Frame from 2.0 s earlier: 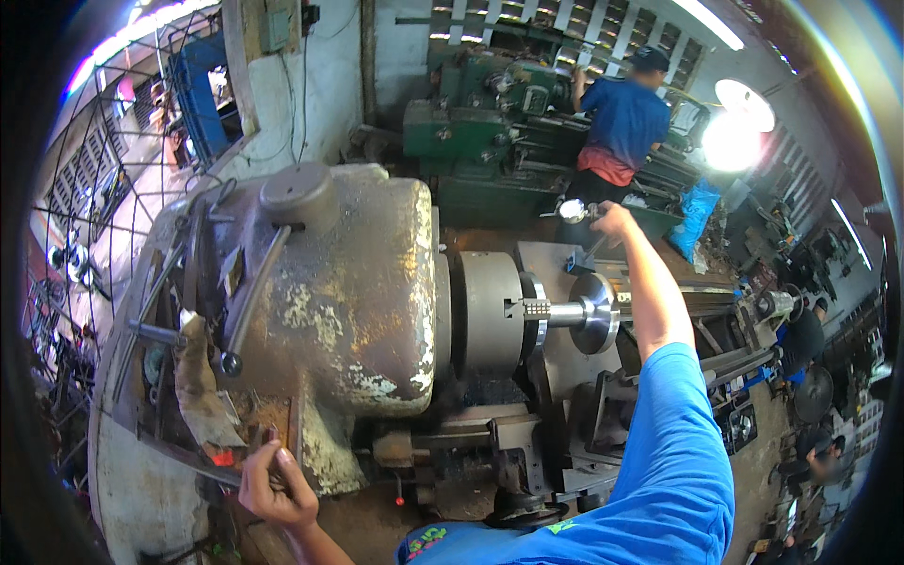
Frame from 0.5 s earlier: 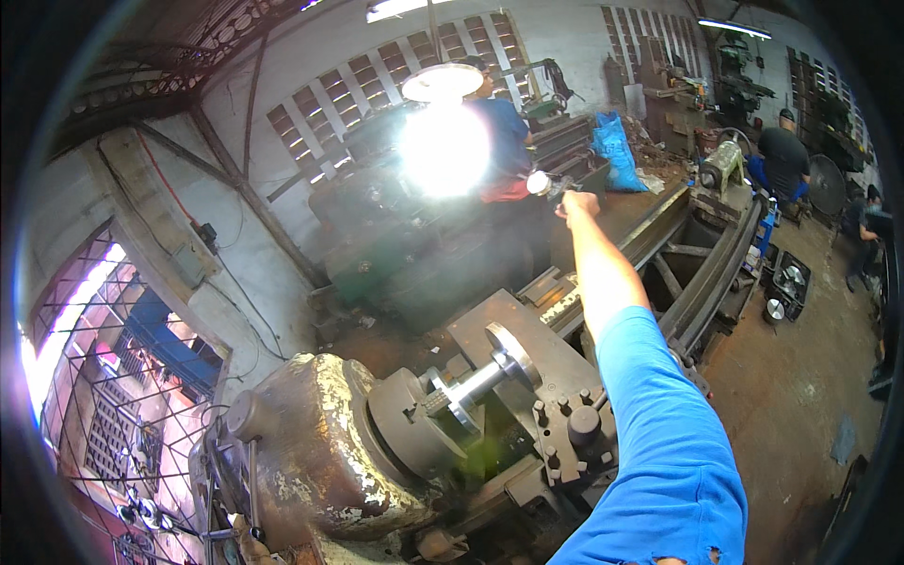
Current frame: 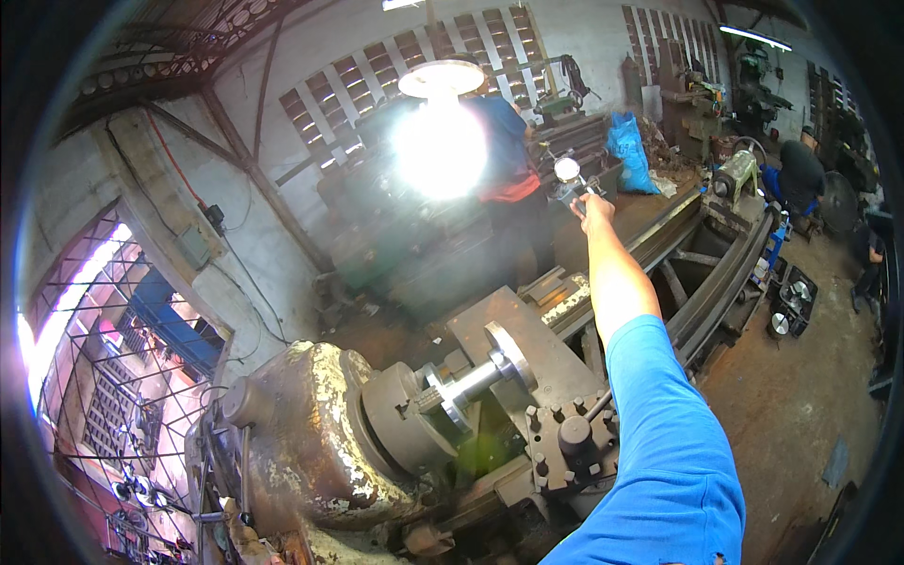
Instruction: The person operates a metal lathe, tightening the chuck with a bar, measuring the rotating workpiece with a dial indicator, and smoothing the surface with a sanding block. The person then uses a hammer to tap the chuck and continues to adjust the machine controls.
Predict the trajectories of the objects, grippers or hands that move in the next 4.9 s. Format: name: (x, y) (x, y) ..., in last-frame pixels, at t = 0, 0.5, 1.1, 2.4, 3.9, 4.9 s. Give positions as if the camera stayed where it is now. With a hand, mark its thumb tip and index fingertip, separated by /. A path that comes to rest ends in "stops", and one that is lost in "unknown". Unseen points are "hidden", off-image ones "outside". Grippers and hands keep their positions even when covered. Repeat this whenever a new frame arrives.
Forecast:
dial indicator on magnetic stand: (572, 178) (563, 177) (557, 179) (547, 181) hidden hidden
left hand: (273, 557)/(283, 558) (275, 555)/(282, 557) (273, 553)/(279, 555) (292, 552)/(292, 551) outside outside
right hand: (582, 196)/(585, 195) (573, 195)/(574, 195) (568, 196)/(569, 195) (562, 164)/(560, 167) (635, 271)/(628, 291) outside

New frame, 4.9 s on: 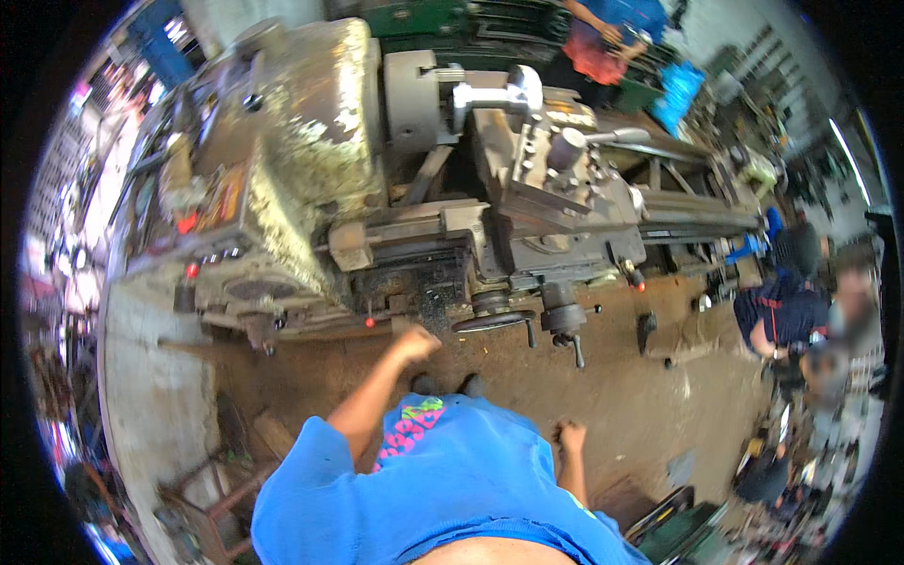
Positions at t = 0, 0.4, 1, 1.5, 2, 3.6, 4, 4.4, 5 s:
lathe carriage handwheel: (494, 322) (492, 328) (483, 332) (493, 328) (509, 329) (525, 316) (545, 313) stops
red-tipped spindle control lever: (636, 280) (636, 280) (636, 280) (636, 280) (636, 280) (648, 274) (670, 263) stops
lathe carriage with tool post: (558, 198) (558, 198) (557, 197) (566, 197) (587, 197) (600, 195) (612, 195) stops
left hand: (436, 343)/(434, 339) (536, 338)/(539, 340) (498, 355)/(494, 358) (494, 360)/(491, 364) (487, 359)/(492, 361) (530, 349)/(525, 354) (385, 346)/(358, 334) (396, 347)/(363, 336) (369, 311)/(370, 316)
right hand: (560, 419)/(558, 426) (631, 365)/(629, 368) (630, 266)/(635, 267) (638, 264)/(641, 266) (650, 264)/(652, 265) (661, 263)/(660, 259) (671, 255)/(675, 255) (667, 262)/(673, 260) (671, 257)/(671, 264)

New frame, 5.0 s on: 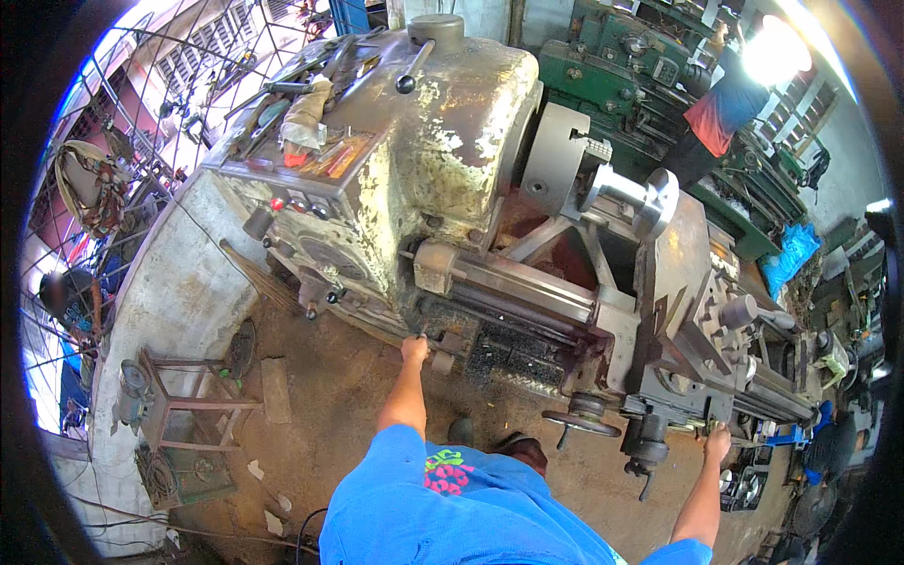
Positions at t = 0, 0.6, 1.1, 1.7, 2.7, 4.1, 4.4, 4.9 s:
left hand: (422, 334)/(420, 338) (439, 372)/(428, 378) (389, 223)/(388, 218) (330, 118)/(323, 102) (328, 123)/(321, 117) stops

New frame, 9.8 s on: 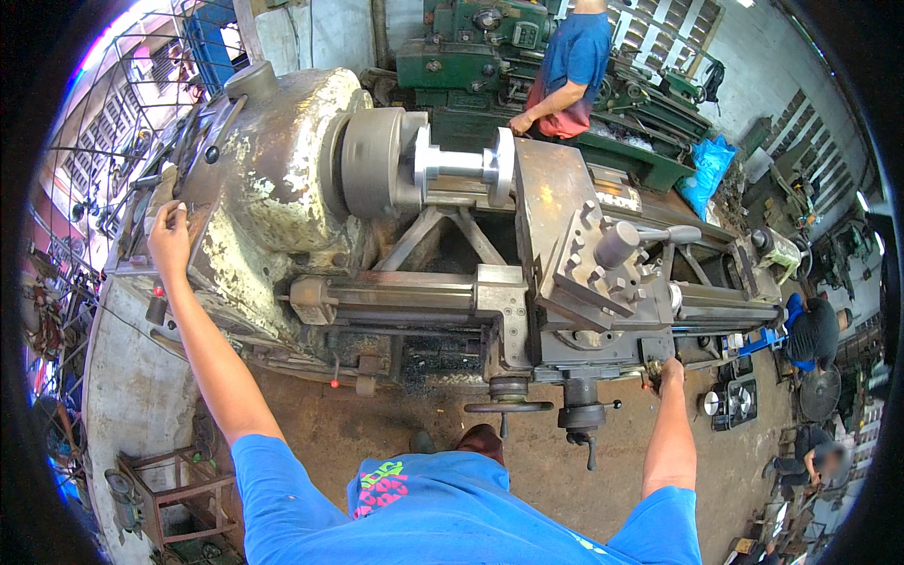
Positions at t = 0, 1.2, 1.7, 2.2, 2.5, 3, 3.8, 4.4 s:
grey piece of sandpaper: hidden hidden hidden hidden (202, 106) (373, 264) (448, 266) (470, 204)
red-tipped spindle control lever: (671, 366) (674, 364) (672, 366) (663, 382) (663, 382) (663, 382) (663, 382) hidden
left hand: (181, 206)/(178, 203) (190, 203)/(185, 203) (171, 211)/(159, 202) (201, 144)/(193, 140) (180, 113)/(179, 113) (343, 287)/(345, 276) (284, 125)/(283, 122) (275, 124)/(277, 121)
right hand: (663, 356)/(656, 364) (666, 349)/(659, 356) (670, 351)/(662, 357) (680, 397)/(679, 399) (643, 454)/(643, 450) (348, 325)/(403, 268) (459, 268)/(454, 263) (471, 200)/(467, 198)

